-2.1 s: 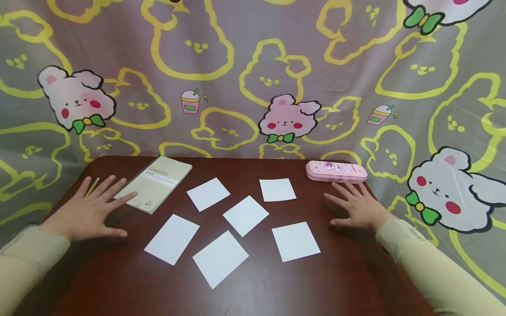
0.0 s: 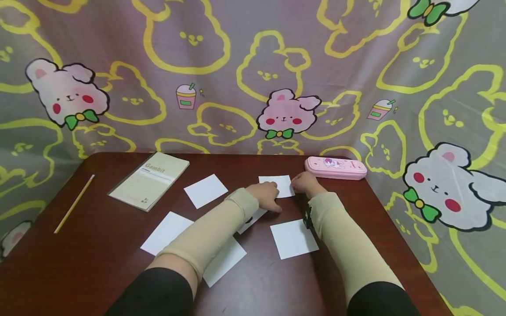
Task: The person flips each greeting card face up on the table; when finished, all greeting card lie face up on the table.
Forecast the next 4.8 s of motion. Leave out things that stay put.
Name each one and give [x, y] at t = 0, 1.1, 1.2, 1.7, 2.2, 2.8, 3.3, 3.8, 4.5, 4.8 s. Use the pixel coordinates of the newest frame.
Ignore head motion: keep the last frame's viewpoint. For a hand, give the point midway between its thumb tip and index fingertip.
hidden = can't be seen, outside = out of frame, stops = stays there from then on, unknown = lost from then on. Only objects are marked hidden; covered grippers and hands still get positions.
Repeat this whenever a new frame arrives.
white greeting card with red calligraphy 桃李满天下: [277, 186] [276, 173] [275, 173] [269, 184] [268, 160] [271, 171] [281, 183] stops
left hand: [276, 206] [262, 168] [260, 167] [270, 170] [256, 148] [258, 167] [269, 185] [270, 189] [269, 195] [243, 173]
right hand: [292, 186] [292, 174] [291, 174] [282, 177] [279, 174] [286, 178] [294, 184] [293, 186] [293, 181] [270, 175]

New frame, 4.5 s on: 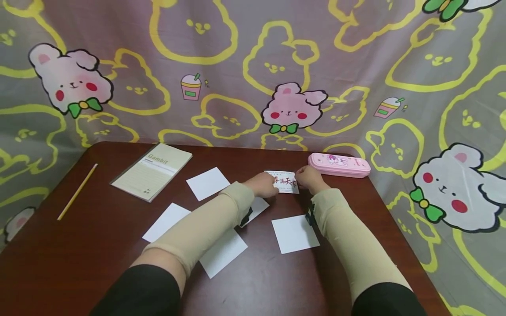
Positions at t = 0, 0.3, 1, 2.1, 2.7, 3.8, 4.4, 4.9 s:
white greeting card with plum blossoms: [208, 183] [208, 183] [209, 185] [209, 183] [221, 171] [217, 164] [208, 179] [210, 151]
left hand: [272, 191] [246, 167] [209, 188] [208, 193] [203, 176] [199, 162] [208, 158] [191, 141]
right hand: [296, 178] [274, 170] [227, 173] [222, 176] [237, 163] [235, 165] [224, 170] [223, 168]

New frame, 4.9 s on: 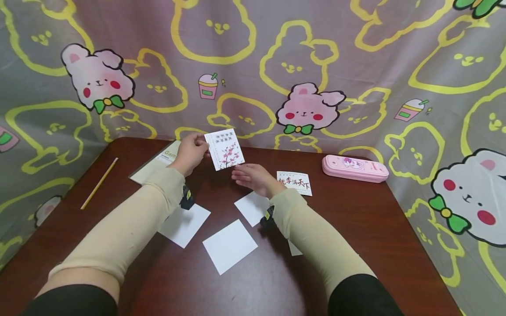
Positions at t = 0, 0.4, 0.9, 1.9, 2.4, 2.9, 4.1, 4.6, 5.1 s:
white greeting card with plum blossoms: [225, 149] [229, 157] [232, 168] stops
white greeting card with pink carnations: [252, 208] [252, 208] [252, 208] [252, 208] [252, 208] [262, 203] [262, 196] [260, 179] [249, 162]
left hand: [206, 140] [210, 149] [216, 169] [217, 177] [224, 174] [261, 215] [261, 205] [254, 186] [238, 165]
right hand: [236, 167] [243, 165] [249, 168] [247, 170] [256, 170] [269, 187] [267, 187] [272, 169] [264, 179]

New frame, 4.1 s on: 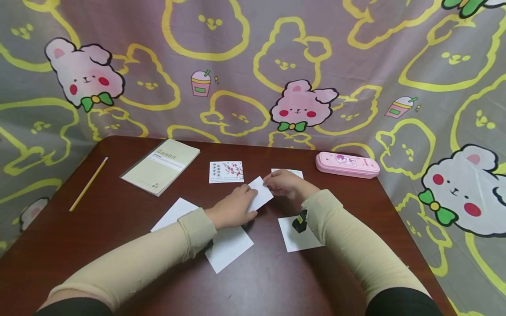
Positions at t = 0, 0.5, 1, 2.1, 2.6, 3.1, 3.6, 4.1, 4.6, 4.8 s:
white greeting card with pink carnations: [258, 194] [255, 177] [244, 160] [240, 184] [227, 194] [224, 194] [228, 189] stops
white greeting card with red calligraphy 师恩难忘: [297, 234] [297, 234] [297, 234] [297, 234] [297, 234] [297, 234] [297, 234] [306, 223] [299, 222] [295, 219]
left hand: [256, 203] [250, 184] [233, 163] [223, 180] [210, 193] [207, 193] [238, 184] [294, 233] [284, 244] [279, 240]
right hand: [262, 185] [266, 167] [259, 177] [260, 182] [246, 188] [244, 187] [271, 182] [317, 206] [314, 216] [308, 214]

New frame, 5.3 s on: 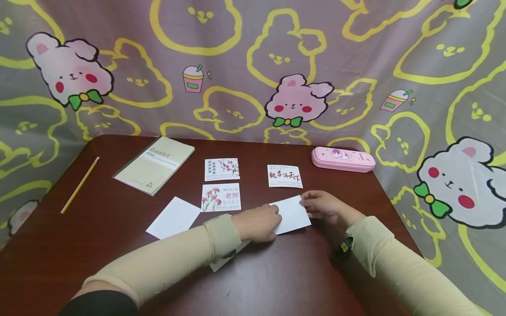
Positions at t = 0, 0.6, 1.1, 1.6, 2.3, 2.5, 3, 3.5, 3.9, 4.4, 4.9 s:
white greeting card with red calligraphy 师恩难忘: [290, 214] [291, 199] [283, 187] [278, 194] [282, 201] stops
white greeting card with red calligraphy 老师您辛苦了: [229, 255] [229, 255] [229, 255] [229, 255] [229, 255] [229, 255] [229, 255] [231, 240] stops
left hand: [273, 233] [270, 202] [264, 190] [259, 193] [263, 196] [265, 197] [254, 202] [224, 255] [224, 263] [225, 260] [226, 259]
right hand: [300, 202] [302, 192] [300, 188] [295, 189] [297, 199] [297, 200] [287, 196] [250, 217] [247, 220] [246, 224] [245, 226]

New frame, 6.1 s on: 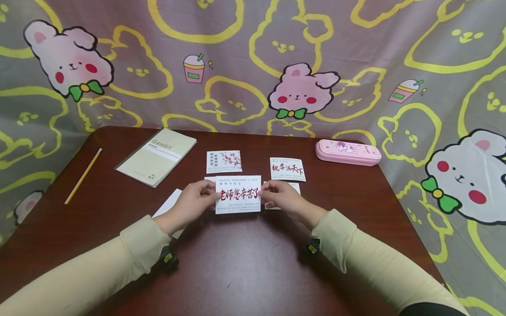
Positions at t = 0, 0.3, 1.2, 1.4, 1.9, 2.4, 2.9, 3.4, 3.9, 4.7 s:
white greeting card with red calligraphy 老师您辛苦了: [238, 194] [243, 201] [280, 233] [284, 231] [286, 229] [291, 220] stops
white greeting card with sunflowers: [169, 206] [169, 206] [169, 206] [169, 206] [169, 206] [169, 206] [177, 209] [176, 211] [177, 213] [167, 189]
left hand: [219, 194] [222, 195] [261, 227] [265, 227] [267, 223] [225, 195] [178, 220] [180, 223] [183, 227] [166, 194]
right hand: [259, 195] [264, 201] [298, 229] [301, 227] [305, 227] [278, 209] [221, 212] [195, 211] [192, 208] [192, 180]

